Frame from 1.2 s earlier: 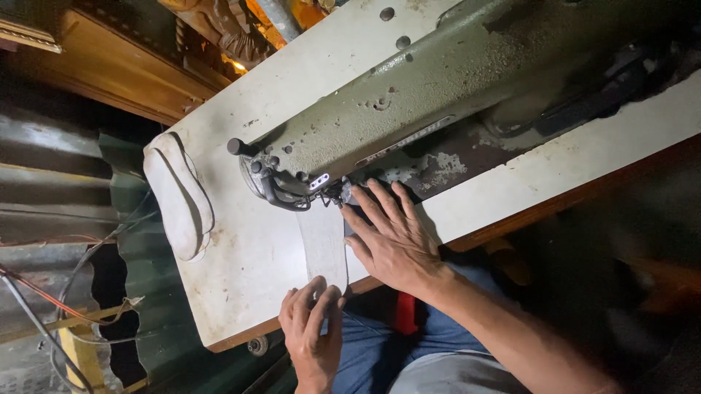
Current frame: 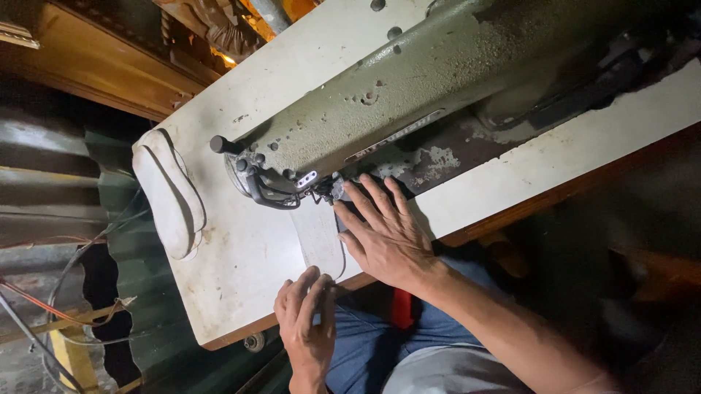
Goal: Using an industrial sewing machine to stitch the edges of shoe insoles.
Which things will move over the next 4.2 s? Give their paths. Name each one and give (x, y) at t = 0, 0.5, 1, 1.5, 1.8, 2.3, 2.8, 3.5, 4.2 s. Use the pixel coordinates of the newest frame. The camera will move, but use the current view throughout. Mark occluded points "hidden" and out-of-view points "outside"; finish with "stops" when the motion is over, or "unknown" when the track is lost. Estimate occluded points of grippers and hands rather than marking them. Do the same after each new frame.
white shoe insole: (321, 240) (319, 236) (319, 234) (319, 231) (319, 229) (318, 227) stops

